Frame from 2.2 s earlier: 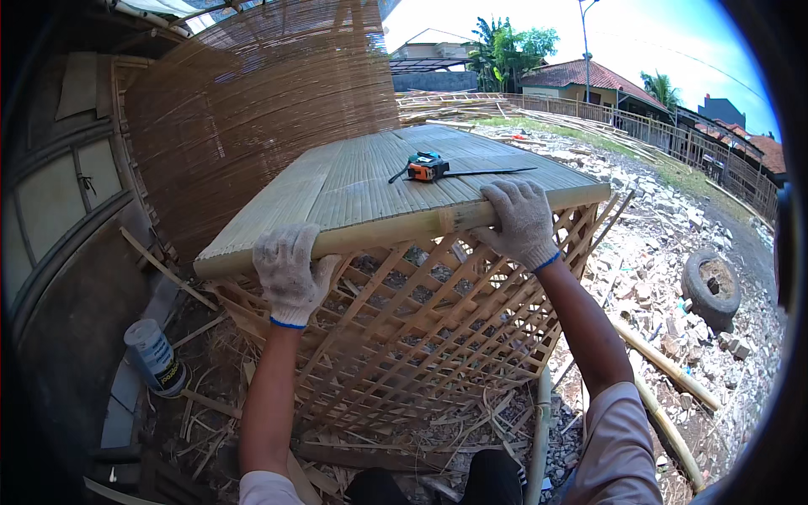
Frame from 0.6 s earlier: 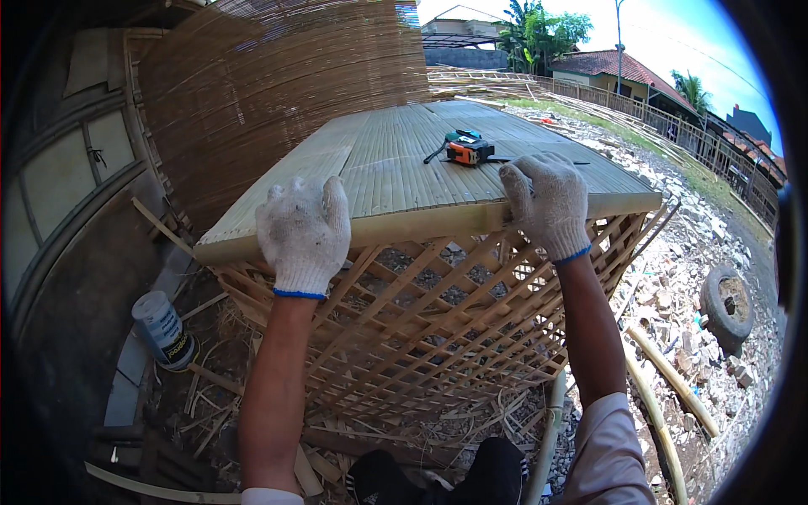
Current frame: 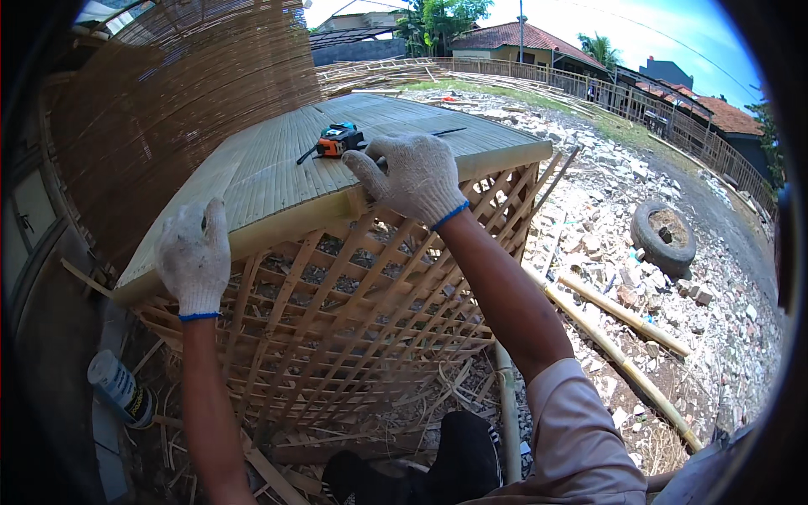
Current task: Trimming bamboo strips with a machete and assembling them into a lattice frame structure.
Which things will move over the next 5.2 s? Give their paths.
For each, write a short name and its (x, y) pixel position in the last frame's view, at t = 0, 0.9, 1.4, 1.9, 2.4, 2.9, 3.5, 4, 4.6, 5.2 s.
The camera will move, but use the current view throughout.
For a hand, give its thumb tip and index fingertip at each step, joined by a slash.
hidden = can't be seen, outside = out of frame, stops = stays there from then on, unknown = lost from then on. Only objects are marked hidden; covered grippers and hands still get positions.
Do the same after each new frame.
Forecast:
long split bamboo strip: (322, 212) (317, 175) (319, 182) (315, 184) (304, 188) (303, 186) (304, 187) (309, 186) (316, 183) (319, 180)
left hand: (213, 207)/(202, 214) (223, 228)/(224, 203) (218, 229)/(213, 210) (225, 226)/(216, 211) (238, 223)/(225, 212) (236, 223)/(228, 212) (236, 225)/(225, 212) (234, 225)/(219, 212) (224, 225)/(210, 211) (222, 222)/(207, 212)
right hand: (348, 164)/(374, 162) (356, 170)/(354, 153) (350, 182)/(353, 160) (357, 178)/(363, 159) (367, 173)/(368, 155) (370, 170)/(369, 151) (366, 168)/(367, 151) (362, 178)/(366, 160) (357, 179)/(362, 160) (353, 180)/(359, 161)

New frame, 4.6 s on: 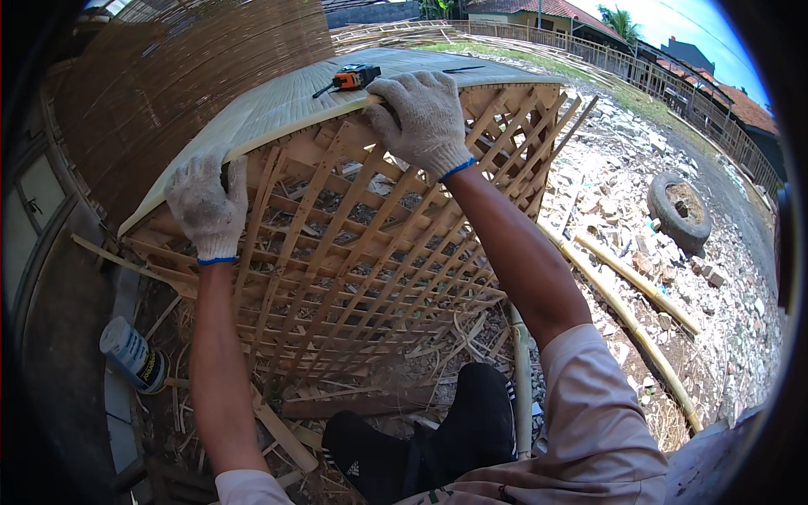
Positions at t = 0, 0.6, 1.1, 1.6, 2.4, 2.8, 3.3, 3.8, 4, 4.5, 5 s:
long split bamboo strip: (328, 112) (331, 109) (328, 108) (326, 108) (326, 108) (327, 109) (318, 108) (336, 147) stops
left hand: (233, 161)/(219, 147) (230, 157)/(215, 148) (228, 159)/(214, 149) (227, 156)/(215, 147) (225, 155)/(214, 145) (226, 155)/(214, 145) (230, 155)/(218, 142) (235, 193)/(222, 159) (247, 196)/(235, 164) (240, 194)/(227, 166) (241, 190)/(229, 161)
right hand: (371, 108)/(375, 89) (366, 108)/(373, 90) (364, 108)/(373, 92) (365, 106)/(373, 89) (364, 105)/(373, 90) (365, 104)/(373, 90) (365, 105)/(368, 86) (375, 150)/(374, 114) (381, 148)/(376, 111) (372, 152)/(372, 117) (370, 150)/(371, 113)

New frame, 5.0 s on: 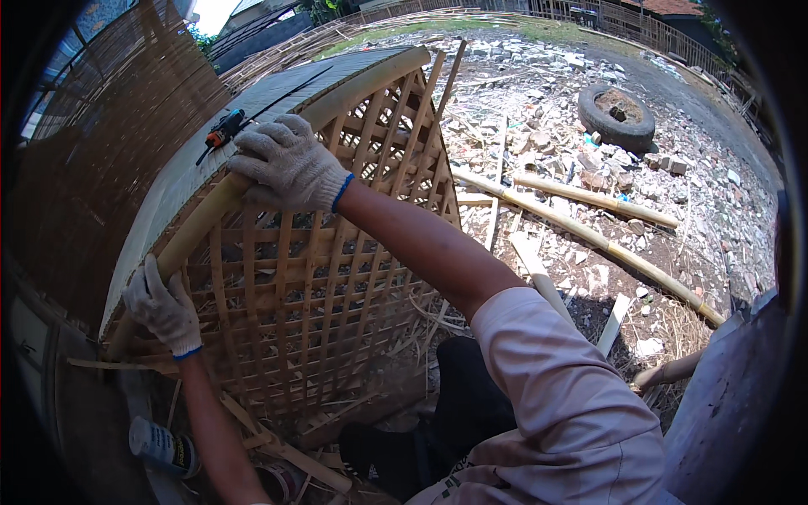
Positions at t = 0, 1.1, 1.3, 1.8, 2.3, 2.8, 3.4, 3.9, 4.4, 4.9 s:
right hand: (248, 196)/(231, 166) (243, 194)/(228, 151) (257, 180)/(240, 137) (254, 176)/(240, 138) (253, 177)/(242, 137) (246, 182)/(238, 138) stops

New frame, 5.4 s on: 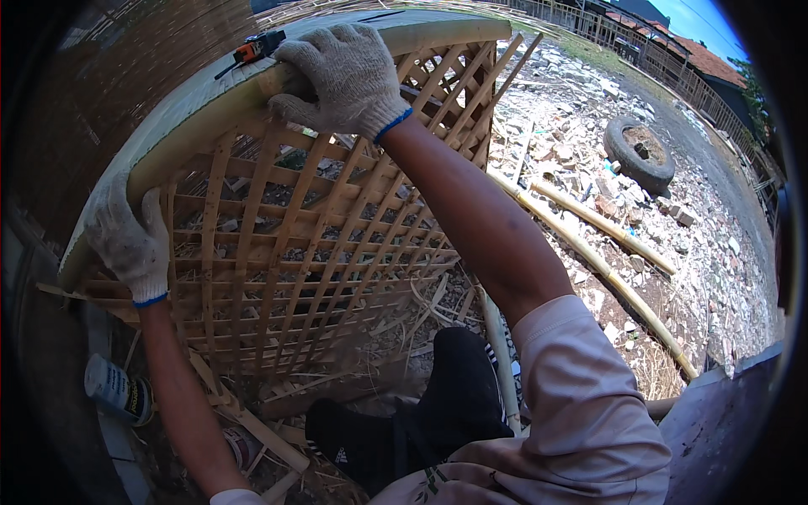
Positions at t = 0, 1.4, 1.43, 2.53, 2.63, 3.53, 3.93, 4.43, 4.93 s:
long split bamboo strip: (235, 104) (223, 116) (222, 117) (214, 109) (214, 107) (222, 109) (227, 106) stops
left hand: (144, 187)/(121, 166) (173, 182)/(142, 160) (173, 183)/(142, 160) (184, 159)/(149, 145) (185, 158)/(147, 143) (182, 169)/(145, 151) (178, 171)/(142, 150) (173, 177)/(142, 157) (172, 178)/(139, 155)
right hand: (274, 106)/(283, 52) (308, 88)/(299, 49) (308, 89)/(299, 49) (329, 72)/(311, 31) (330, 70)/(312, 30) (318, 76)/(303, 37) (314, 81)/(301, 39) (310, 86)/(299, 44) (305, 90)/(297, 45)

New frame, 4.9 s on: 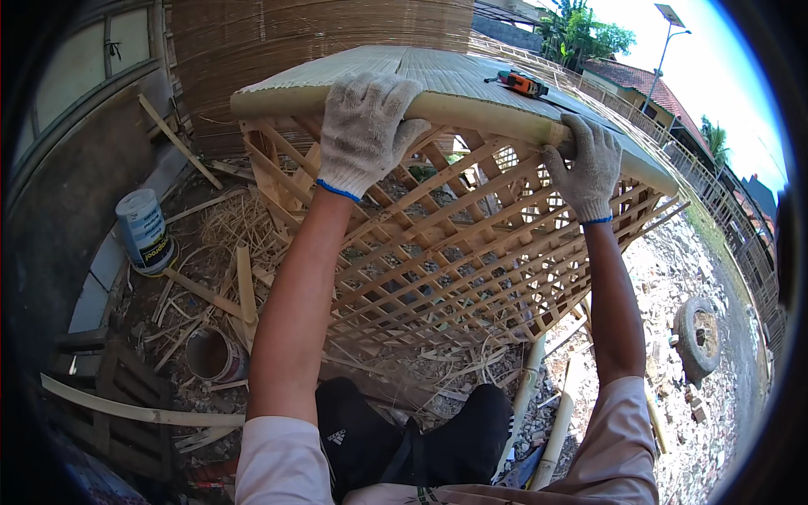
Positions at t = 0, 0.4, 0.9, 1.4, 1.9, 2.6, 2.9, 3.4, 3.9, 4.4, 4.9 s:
long split bamboo strip: (505, 119) (501, 122) (498, 120) (501, 119) (506, 121) (495, 122) (498, 122) (499, 123) (498, 122) (503, 118) (493, 176)
left hand: (424, 125)/(419, 85) (418, 124)/(411, 84) (411, 119)/(406, 82) (408, 116)/(402, 80) (407, 117)/(407, 80) (404, 121)/(402, 86) (403, 121)/(401, 84) (403, 123)/(403, 87) (404, 123)/(403, 87) (414, 124)/(412, 86) (409, 338)/(396, 301)
right hand: (548, 147)/(566, 115) (543, 146)/(564, 115) (538, 144)/(563, 111) (544, 148)/(570, 114) (535, 146)/(559, 114) (532, 149)/(556, 118) (534, 148)/(558, 117) (538, 151)/(561, 117) (536, 149)/(561, 117) (544, 150)/(563, 116) (520, 192)/(529, 179)

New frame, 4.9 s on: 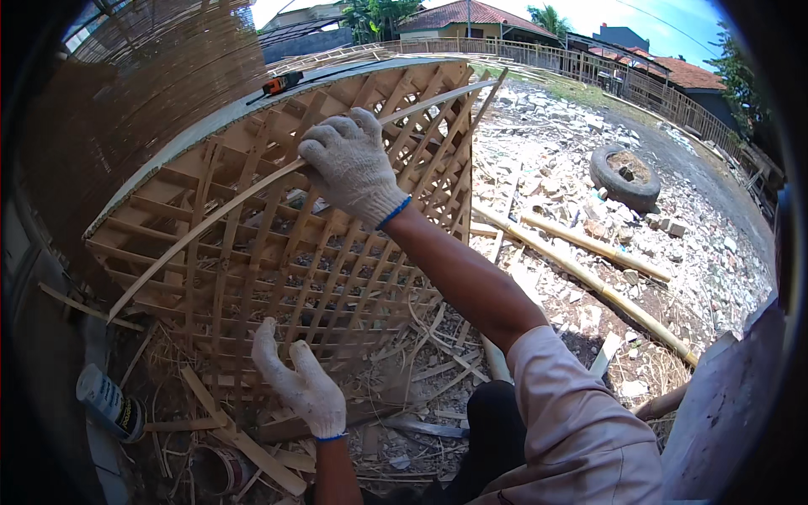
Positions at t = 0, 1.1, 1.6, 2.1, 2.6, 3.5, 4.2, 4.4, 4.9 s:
long split bamboo strip: (278, 174) (316, 384) (314, 361) (246, 105) (258, 104) (264, 102) (257, 109) (264, 104) (274, 104)
left hand: (294, 347)/(267, 323) (287, 394)/(307, 389) (306, 384)/(323, 378) (334, 364)/(347, 357) (335, 354)/(348, 351) (330, 360)/(350, 358) (350, 360)/(367, 355) (353, 364)/(367, 356) (329, 364)/(351, 356)
right hand: (309, 170)/(307, 155) (342, 388)/(348, 379) (353, 367)/(342, 346) (317, 104)/(292, 82) (304, 83)/(288, 84) (301, 87)/(286, 90) (289, 90)/(289, 84) (297, 94)/(297, 86) (309, 89)/(307, 81)

